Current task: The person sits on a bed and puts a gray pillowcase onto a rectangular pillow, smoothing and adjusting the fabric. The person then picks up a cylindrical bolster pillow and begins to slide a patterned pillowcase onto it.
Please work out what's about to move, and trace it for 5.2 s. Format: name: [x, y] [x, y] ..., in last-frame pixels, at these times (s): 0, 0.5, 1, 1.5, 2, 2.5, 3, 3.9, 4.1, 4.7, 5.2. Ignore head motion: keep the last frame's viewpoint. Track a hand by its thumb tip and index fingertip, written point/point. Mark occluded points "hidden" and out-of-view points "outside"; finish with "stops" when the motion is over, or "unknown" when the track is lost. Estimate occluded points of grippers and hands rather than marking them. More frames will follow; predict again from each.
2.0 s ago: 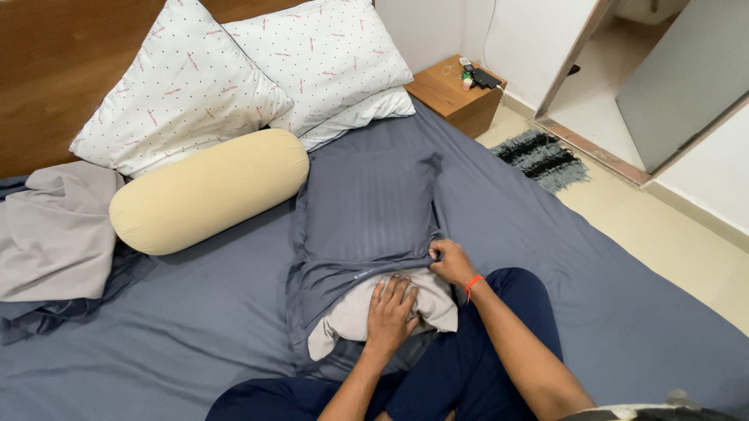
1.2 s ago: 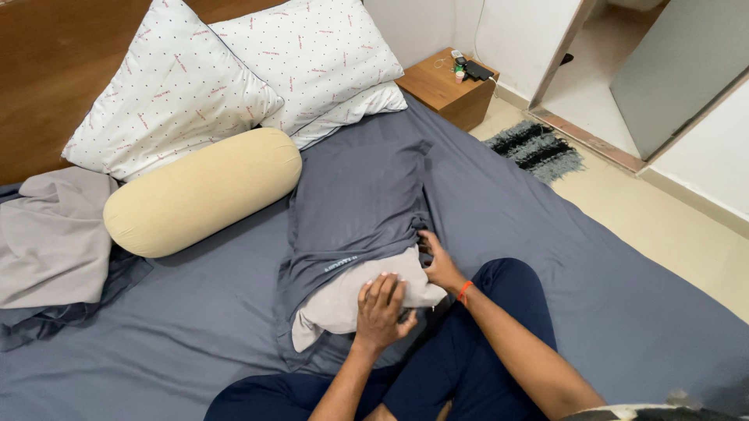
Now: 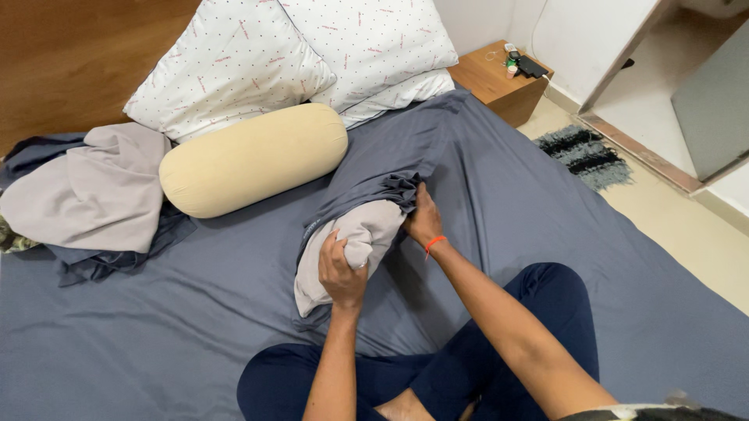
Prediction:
dark gray striped pillowcase: [384, 166] [390, 192] [397, 202] [400, 214] [404, 224] [407, 232] [407, 232] [409, 226] [406, 232] [408, 224] [421, 123]
light gray rectangular pillow: [349, 248] [356, 268] [373, 282] [394, 303] [401, 320] [394, 334] [397, 331] [428, 330] [436, 330] [424, 315] [454, 227]
left hand: [361, 242]/[343, 240] [391, 259]/[392, 250] [436, 296]/[437, 275] [403, 285]/[400, 274] [375, 308]/[369, 299] [369, 315]/[360, 310] [339, 320]/[339, 307] [345, 301]/[336, 308] [325, 301]/[314, 298] [343, 278]/[338, 259] [341, 194]/[327, 184]
right hand: [400, 210]/[417, 181] [437, 249]/[438, 234] [461, 301]/[466, 283] [446, 287]/[443, 277] [449, 299]/[439, 283] [442, 330]/[434, 317] [448, 336]/[455, 304] [378, 301]/[366, 284] [368, 353]/[356, 341] [442, 225]/[456, 225] [481, 139]/[506, 129]

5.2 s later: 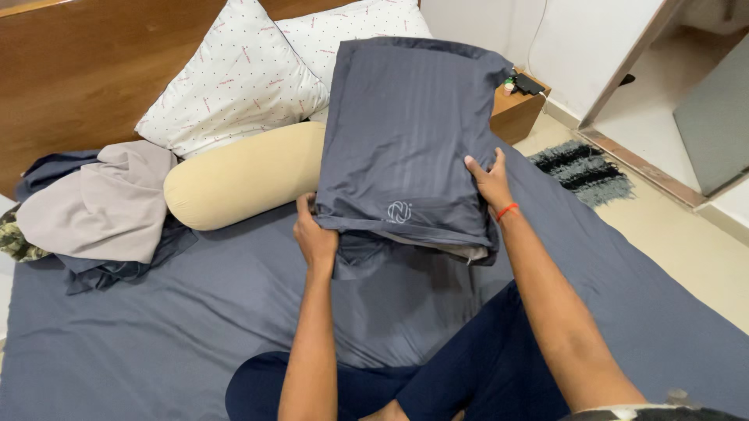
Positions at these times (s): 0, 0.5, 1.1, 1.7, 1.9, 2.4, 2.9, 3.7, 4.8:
dark gray striped pillowcase: [407, 146] [402, 185] [403, 182] [403, 187] [403, 186] [412, 186] [410, 206] [406, 207] [402, 204]
light gray rectangular pillow: [439, 247] [425, 248] [412, 248] hidden hidden hidden hidden hidden hidden
left hand: [328, 213]/[315, 203] [367, 271]/[365, 274] [446, 249]/[442, 241] [446, 258]/[445, 244] [442, 267]/[427, 250] [396, 294]/[385, 291] [413, 315]/[400, 310] [371, 289]/[369, 273] [352, 281]/[333, 253]
right hand: [467, 161]/[494, 152] [453, 269]/[459, 254] [473, 238]/[478, 237] [474, 253]/[470, 255] [474, 255]/[474, 256] [491, 243]/[490, 241] [453, 287]/[447, 276] [481, 272]/[479, 261] [362, 278]/[363, 272]

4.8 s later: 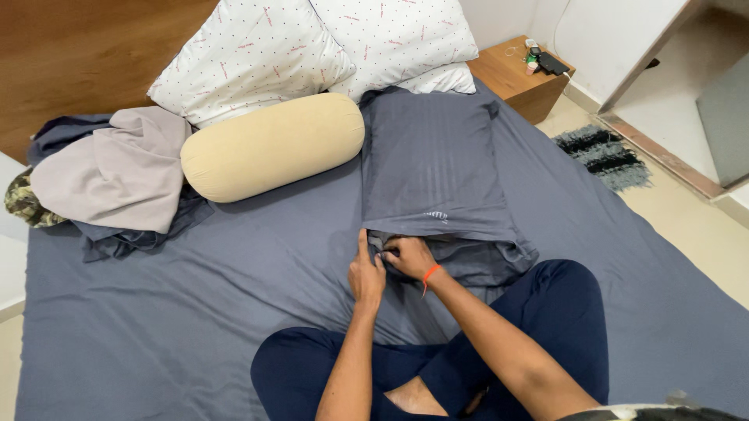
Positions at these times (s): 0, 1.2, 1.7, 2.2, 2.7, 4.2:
left hand: [377, 255]/[360, 226] [360, 264]/[339, 249] [354, 252]/[347, 247] [357, 249]/[351, 259] [372, 245]/[360, 242] [400, 237]/[388, 231]
right hand: [387, 253]/[387, 247] [385, 242]/[383, 248] [377, 254]/[381, 252] [366, 264]/[377, 233] [472, 245]/[470, 241] [507, 238]/[511, 236]

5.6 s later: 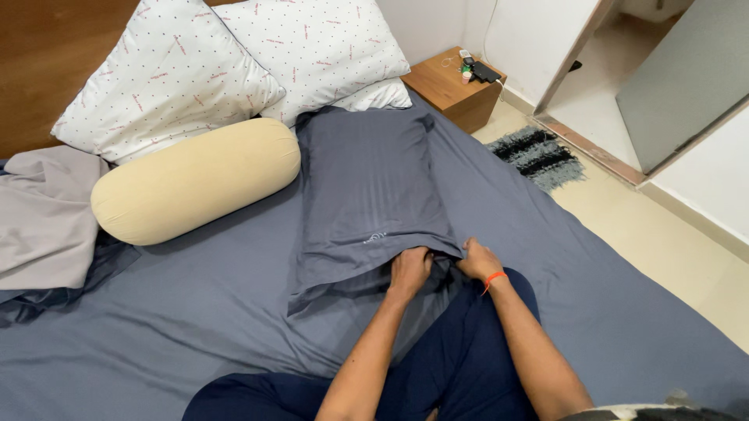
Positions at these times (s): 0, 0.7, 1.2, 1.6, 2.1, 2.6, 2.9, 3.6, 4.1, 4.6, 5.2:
dark gray striped pillowcase: [369, 196] [375, 193] [377, 194] [378, 196] [380, 197] [378, 195] [377, 201] [370, 213] [367, 212] [365, 211] [364, 207]
left hand: [430, 254]/[430, 247] [441, 248]/[439, 236] [444, 253]/[445, 245] [463, 260]/[459, 250] [461, 250]/[461, 248] [443, 279]/[438, 271] [321, 285]/[294, 276] [282, 296]/[267, 298] [336, 293]/[331, 277] [336, 293]/[330, 268] [331, 297]/[341, 288]
right hand: [458, 263]/[467, 244] [469, 265]/[469, 255] [470, 265]/[478, 264] [478, 257]/[483, 262] [479, 257]/[483, 263] [466, 257]/[475, 248] [459, 263]/[466, 241] [480, 275]/[475, 271] [430, 286]/[429, 262] [426, 280]/[423, 274] [430, 288]/[429, 286]

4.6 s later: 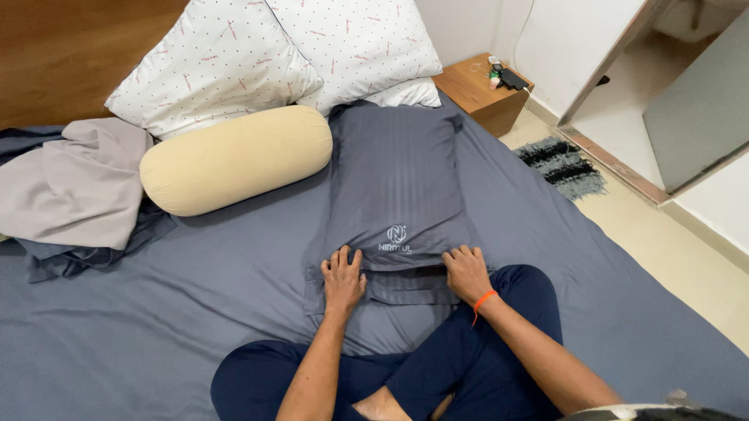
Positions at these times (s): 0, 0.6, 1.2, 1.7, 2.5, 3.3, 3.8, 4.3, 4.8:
dark gray striped pillowcase: [396, 199] [395, 195] [403, 200] [401, 199] [357, 232] [353, 229] [358, 222] [355, 222] [352, 221]
left hand: [362, 275]/[358, 250] [358, 278]/[368, 270] [379, 300]/[379, 311] [359, 262]/[371, 262] [265, 232]/[223, 209] [334, 187]/[305, 170] [313, 193]/[281, 188] [300, 188]/[266, 191] [341, 194]/[315, 181]
right hand: [450, 269]/[447, 263] [453, 276]/[453, 275] [453, 239]/[481, 241] [446, 239]/[442, 242] [387, 284]/[395, 287] [344, 192]/[343, 163] [361, 163]/[371, 138] [369, 157]/[381, 139] [357, 185]/[366, 161]

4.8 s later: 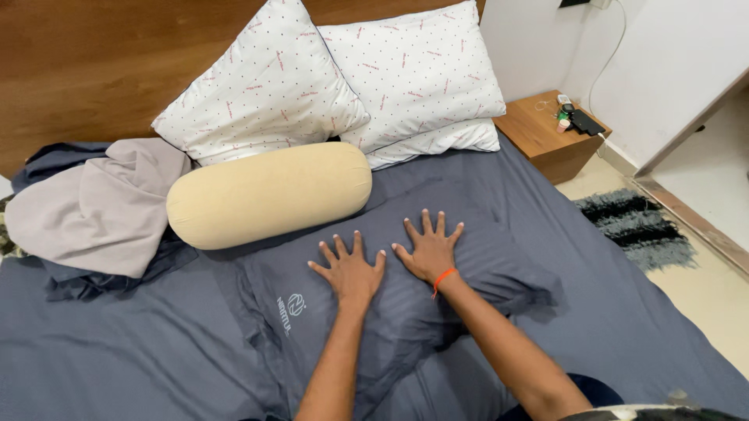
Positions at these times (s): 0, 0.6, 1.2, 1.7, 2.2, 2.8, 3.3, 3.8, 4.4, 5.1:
dark gray striped pillowcase: [389, 287] [393, 302] [400, 304] [406, 294] [402, 260] [404, 308] [401, 306] [404, 306] [408, 305] [382, 301]
left hand: [380, 257]/[353, 236] [398, 306]/[359, 280] [333, 325]/[286, 313] [291, 322]/[282, 335] [288, 303]/[275, 296] [242, 359]/[236, 333] [374, 282]/[348, 251] [363, 280]/[330, 259] [284, 314]/[277, 335] [280, 336]/[266, 323]
right hand: [400, 246]/[413, 219] [424, 287]/[443, 250] [479, 260]/[498, 245] [478, 220]/[489, 231] [517, 205]/[510, 192] [553, 264]/[540, 253] [404, 277]/[406, 236] [430, 244]/[442, 217] [502, 239]/[510, 250] [487, 257]/[486, 243]

